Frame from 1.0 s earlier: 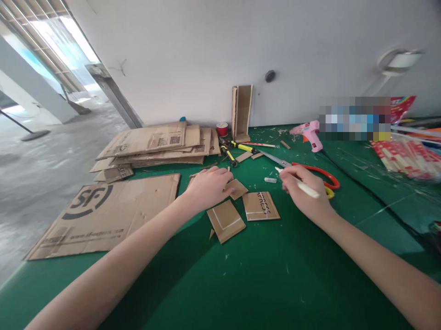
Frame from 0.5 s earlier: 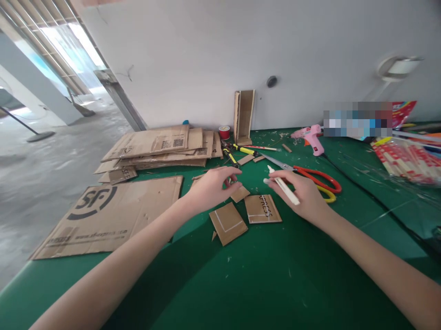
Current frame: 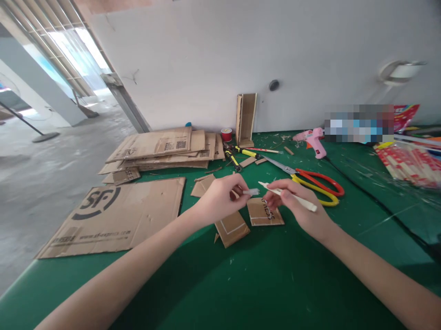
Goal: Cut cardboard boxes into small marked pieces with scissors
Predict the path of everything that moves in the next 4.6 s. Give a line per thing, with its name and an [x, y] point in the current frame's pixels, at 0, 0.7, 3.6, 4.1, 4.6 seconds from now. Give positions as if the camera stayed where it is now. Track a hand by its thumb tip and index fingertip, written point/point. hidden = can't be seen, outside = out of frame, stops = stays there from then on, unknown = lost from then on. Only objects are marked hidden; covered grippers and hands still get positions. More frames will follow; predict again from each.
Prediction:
white marker pen: [289, 196] [286, 203] [247, 179] stops
scissors with red and yellow handles: [304, 179] [304, 179] [290, 193] [292, 196] [291, 197]
small cardboard piece printed EXPRESS: [265, 212] [265, 212] [225, 157] [229, 158] [230, 160]
left hand: [249, 196]/[248, 194] [249, 196]/[254, 194] [233, 164]/[231, 160] [237, 166]/[237, 161] [239, 167]/[236, 167]
right hand: [277, 192]/[268, 191] [273, 195]/[267, 199] [279, 206]/[280, 198] [279, 208]/[281, 199] [279, 211]/[279, 200]

